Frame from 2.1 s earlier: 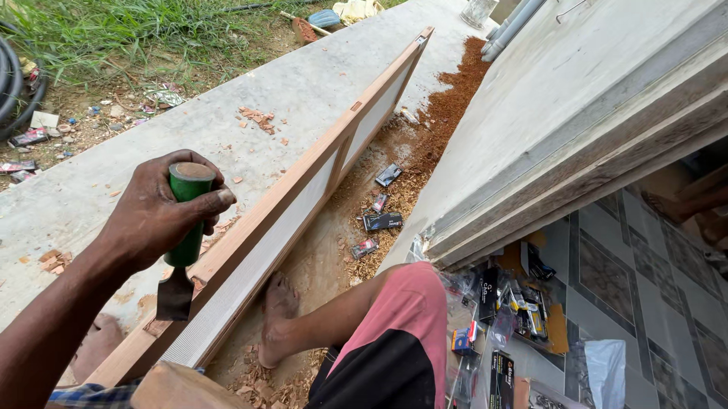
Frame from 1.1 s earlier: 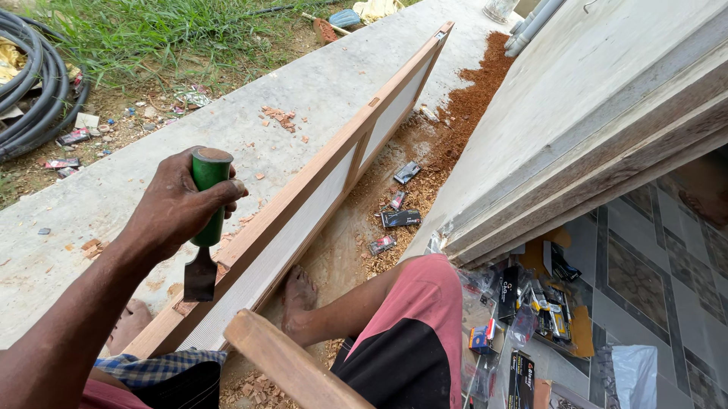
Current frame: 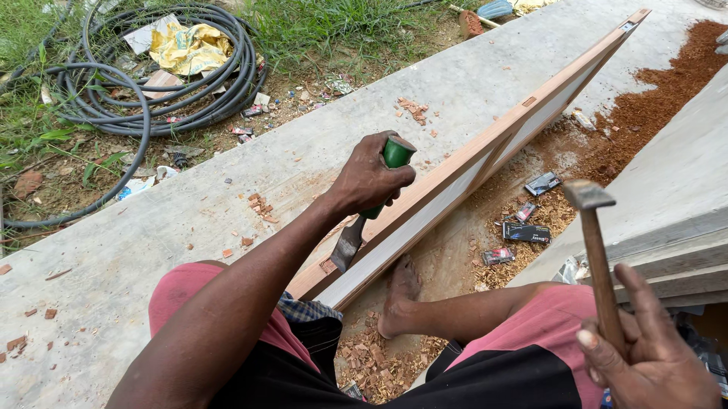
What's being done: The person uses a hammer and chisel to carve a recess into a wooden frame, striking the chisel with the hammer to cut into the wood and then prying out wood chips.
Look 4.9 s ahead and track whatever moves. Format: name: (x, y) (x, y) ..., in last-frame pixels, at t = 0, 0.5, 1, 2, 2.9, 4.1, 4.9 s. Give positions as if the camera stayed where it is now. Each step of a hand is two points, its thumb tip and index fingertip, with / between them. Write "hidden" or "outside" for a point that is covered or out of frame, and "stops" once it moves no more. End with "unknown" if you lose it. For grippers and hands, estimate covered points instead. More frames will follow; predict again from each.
green-handled chisel: (370, 207) (379, 216) (381, 217) (372, 217) (322, 205) (331, 217) (326, 217)
wooden-handled hammer: (609, 318) (543, 241) (566, 217) (549, 241) (588, 289) (568, 292) (517, 165)
left hand: (411, 175)/(406, 162) (420, 188)/(421, 174) (422, 191)/(418, 180) (415, 190)/(407, 180) (368, 158)/(352, 149) (362, 180)/(350, 173) (347, 195)/(347, 187)
right hand: (579, 333)/(624, 270) (504, 223)/(518, 158) (533, 192)/(558, 128) (504, 231)/(510, 163) (554, 281)/(581, 226) (541, 292)/(575, 245) (466, 208)/(469, 128)

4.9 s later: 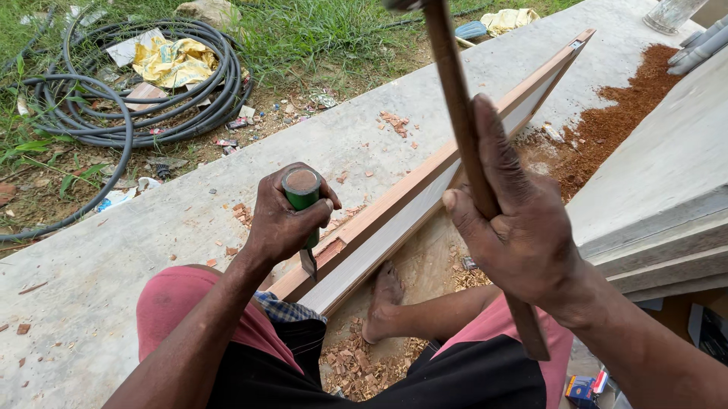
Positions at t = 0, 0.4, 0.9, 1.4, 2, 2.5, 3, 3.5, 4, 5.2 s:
green-handled chisel: (305, 228) (320, 215) (324, 220) (342, 215) (349, 219) (347, 221) (352, 224) (343, 227) (321, 215) (345, 209)
wooden-handled hammer: (479, 170) (475, 240) (520, 270) (542, 259) (504, 213) (474, 237) (502, 232) (479, 256) (535, 269) (543, 281)
left hand: (325, 206)/(324, 198) (338, 198)/(339, 191) (353, 188)/(348, 183) (376, 180)/(371, 172) (384, 189)/(377, 179) (387, 191)/(381, 182) (385, 199)/(379, 190) (384, 200)/(376, 190) (363, 177)/(351, 168) (381, 170)/(372, 160)
right hand: (436, 213)/(433, 137) (460, 258)/(442, 180) (495, 274)/(503, 214) (510, 254)/(528, 192) (467, 214)/(480, 153) (454, 244)/(442, 182) (467, 225)/(478, 163) (450, 249)/(440, 187) (500, 250)/(516, 194) (512, 266)/(536, 217)

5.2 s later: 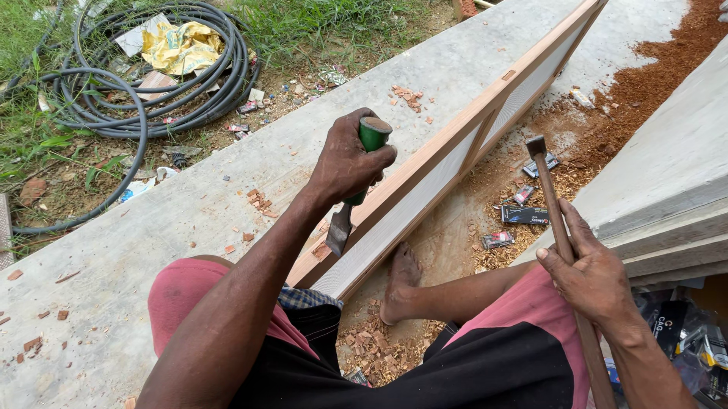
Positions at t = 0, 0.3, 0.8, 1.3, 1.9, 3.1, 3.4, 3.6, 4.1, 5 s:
green-handled chisel: (355, 191) (351, 188) (366, 191) (368, 195) (370, 196) (363, 198) (361, 195) (361, 197) (357, 203) (258, 182)
wooden-handled hammer: (571, 267) (568, 263) (561, 183) (504, 226) (519, 228) (545, 248) (548, 237) (527, 210) (500, 224) (545, 204)
left hand: (392, 150)/(383, 139) (385, 148)/(378, 137) (401, 157)/(395, 148) (405, 163)/(400, 152) (405, 168)/(397, 157) (401, 160)/(394, 150) (399, 160)/(393, 152) (398, 162)/(391, 153) (397, 167)/(389, 159) (264, 111)/(255, 120)
right hand: (536, 251)/(565, 198) (536, 251)/(566, 202) (525, 163)/(566, 88) (453, 211)/(446, 145) (473, 207)/(479, 140) (504, 217)/(526, 158) (509, 204)/(533, 148) (490, 193)/(512, 121) (467, 223)/(456, 160) (515, 210)/(528, 151)

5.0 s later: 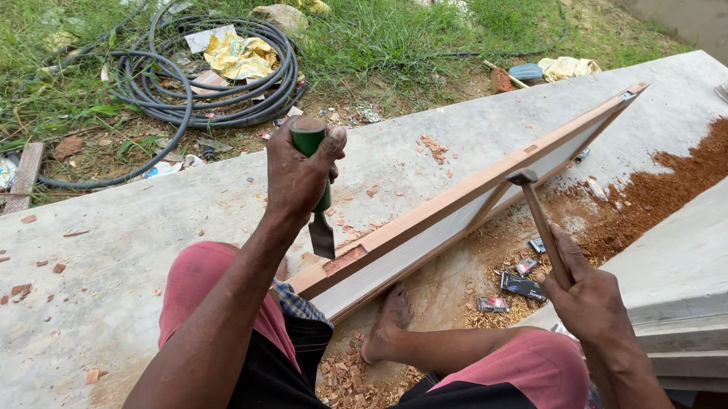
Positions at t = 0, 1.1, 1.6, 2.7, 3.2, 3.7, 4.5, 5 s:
green-handled chisel: (316, 191) (253, 290) (249, 297) (244, 295) (252, 295) (261, 289) (268, 282) (258, 287)
wooden-handled hammer: (566, 278) (495, 258) (453, 254) (194, 285) (250, 284) (348, 286) (330, 267) (362, 277)
left hand: (343, 133)/(328, 137) (247, 270)/(239, 267) (237, 282)/(233, 278) (246, 277)/(238, 276) (258, 273)/(245, 271) (262, 267)/(245, 264) (273, 259)/(257, 258) (244, 269)/(234, 262)
right hand: (536, 276)/(558, 225) (472, 256)/(466, 207) (429, 256)/(414, 205) (249, 399)/(117, 290) (287, 373)/(202, 283) (273, 403)/(223, 290) (351, 281)/(256, 250) (340, 311)/(270, 256)

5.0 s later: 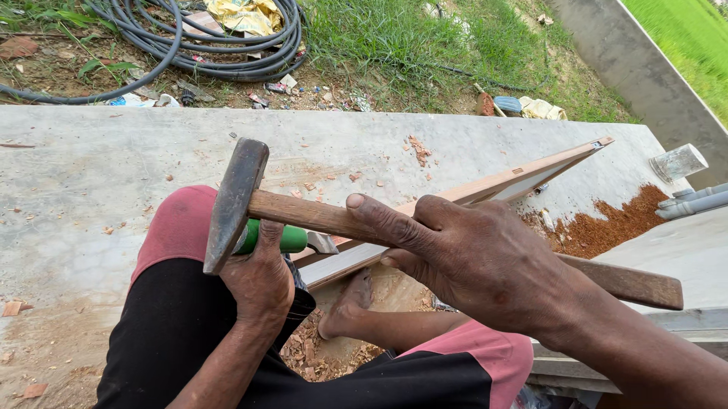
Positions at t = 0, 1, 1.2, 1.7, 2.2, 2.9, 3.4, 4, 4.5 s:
wooden-handled hammer: (432, 239) (369, 223) (404, 235) (364, 235) (434, 250) (373, 250) (438, 251) (368, 216) (441, 247)
left hand: (277, 217)/(264, 209) (288, 219)/(270, 217) (300, 221)/(283, 216) (303, 218)/(279, 214) (296, 218)/(277, 214) (299, 219)/(279, 221) (306, 216)/(288, 214) (302, 213)/(284, 207) (313, 215)/(296, 205)
right hand: (394, 269)/(350, 201) (359, 330)/(328, 210) (364, 324)/(329, 224) (385, 307)/(341, 221) (352, 339)/(327, 238) (345, 334)/(310, 250) (352, 331)/(315, 244) (408, 267)/(355, 193) (365, 327)/(337, 221)

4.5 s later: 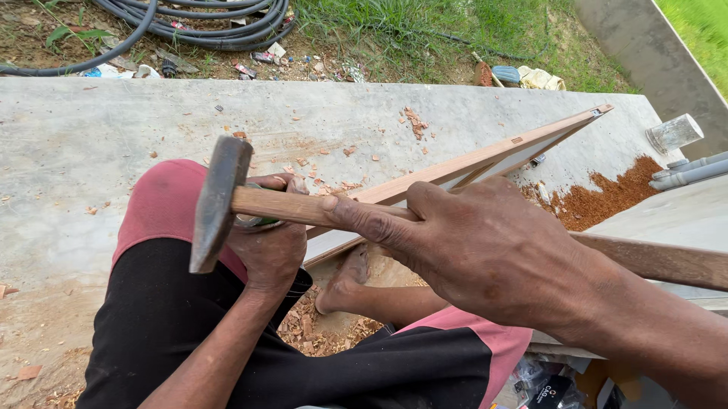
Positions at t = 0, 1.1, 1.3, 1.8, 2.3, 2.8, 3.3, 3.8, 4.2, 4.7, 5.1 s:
green-handled chisel: (279, 208) (296, 202) (302, 199) (296, 210) (302, 203) (305, 198) (333, 130) (338, 131) (358, 144) (359, 148) (349, 141)
wooden-handled hammer: (444, 229) (429, 234) (467, 230) (453, 228) (459, 241) (474, 236) (537, 230) (502, 265) (502, 269) (500, 281) (501, 282)
left hand: (305, 194)/(285, 183) (320, 189)/(301, 199) (325, 180)/(304, 176) (318, 193)/(295, 184) (312, 191)/(295, 193) (320, 194)/(314, 184) (354, 89)/(342, 86) (366, 104)/(359, 91) (388, 122)/(376, 114) (382, 118)/(372, 109) (374, 108)/(361, 101)
right hand: (361, 315)/(330, 201) (405, 281)/(347, 213) (427, 261)/(357, 197) (417, 271)/(363, 199) (388, 298)/(350, 215) (405, 262)/(346, 206) (512, 227)/(535, 174) (478, 254)/(492, 226) (480, 260)/(492, 237) (474, 265)/(486, 245) (475, 266)/(487, 248)

